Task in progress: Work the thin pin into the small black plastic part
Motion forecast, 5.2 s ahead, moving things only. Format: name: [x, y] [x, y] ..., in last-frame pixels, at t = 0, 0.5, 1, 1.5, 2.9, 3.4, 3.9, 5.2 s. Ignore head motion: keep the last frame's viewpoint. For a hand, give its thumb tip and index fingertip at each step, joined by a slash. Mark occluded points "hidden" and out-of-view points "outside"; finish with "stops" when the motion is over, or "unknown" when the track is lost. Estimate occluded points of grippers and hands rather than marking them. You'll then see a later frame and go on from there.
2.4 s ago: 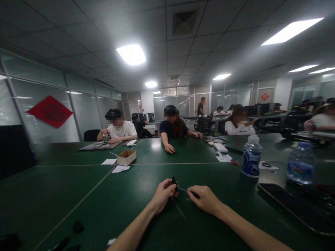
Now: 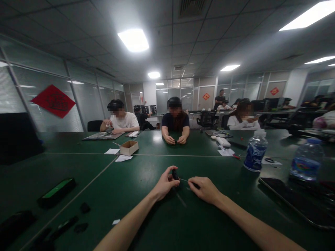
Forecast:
left hand: [180, 183]/[178, 169] [181, 184]/[179, 169] [178, 175]/[177, 166] [178, 174]/[177, 168] [178, 174]/[178, 173] [180, 177]/[179, 175] [179, 175]/[179, 176] [179, 174]/[179, 175]

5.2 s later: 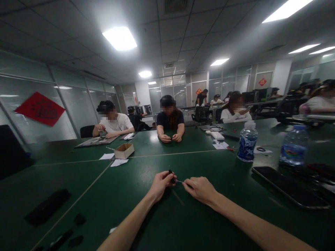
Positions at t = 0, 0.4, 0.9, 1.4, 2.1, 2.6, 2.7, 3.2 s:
thin metal pin tool with black handle: [187, 183] [187, 183] [186, 183] [185, 182] [207, 160] [216, 158] [222, 156] [215, 156]
left hand: [174, 174]/[175, 174] [175, 173]/[176, 176] [174, 173]/[175, 177] [174, 173]/[175, 177] [173, 172]/[173, 176] [170, 174]/[170, 170] [169, 174]/[169, 169] [170, 171]/[166, 181]
right hand: [184, 183]/[186, 187] [183, 182]/[187, 186] [184, 181]/[186, 186] [184, 181]/[186, 186] [203, 160]/[201, 168] [212, 158]/[215, 158] [219, 155]/[224, 155] [214, 159]/[216, 160]

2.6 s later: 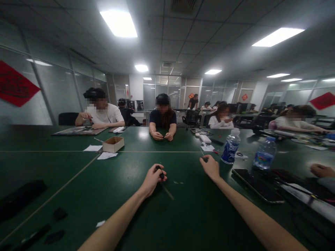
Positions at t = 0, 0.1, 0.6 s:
left hand: [163, 170]/[163, 167] [162, 171]/[162, 166] [163, 167]/[159, 177]
right hand: [201, 158]/[204, 159] [208, 156]/[211, 157] [202, 160]/[204, 161]

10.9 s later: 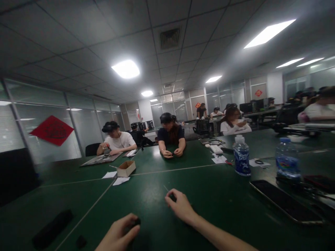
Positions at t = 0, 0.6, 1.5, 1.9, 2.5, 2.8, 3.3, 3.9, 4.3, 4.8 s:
small black plastic part: [137, 222] [165, 184] [167, 186] stops
thin metal pin tool with black handle: [171, 195] [178, 190] [181, 194] [181, 193] [181, 194] [181, 194] [181, 194] [183, 189] [181, 195] [181, 195]
left hand: [144, 217]/[144, 214] [165, 183]/[167, 181] [167, 187]/[169, 181] [168, 187]/[169, 185] [166, 186]/[167, 180] [167, 187]/[168, 181] [168, 188]/[170, 184] [169, 188]/[171, 184] stops
right hand: [167, 197]/[166, 197] [180, 193]/[176, 190] [180, 197]/[176, 193] [181, 194]/[177, 190] [180, 195]/[177, 193] [180, 197]/[177, 194] [180, 197]/[178, 193] [182, 192]/[180, 189] [179, 197]/[177, 195] [179, 198]/[177, 195]

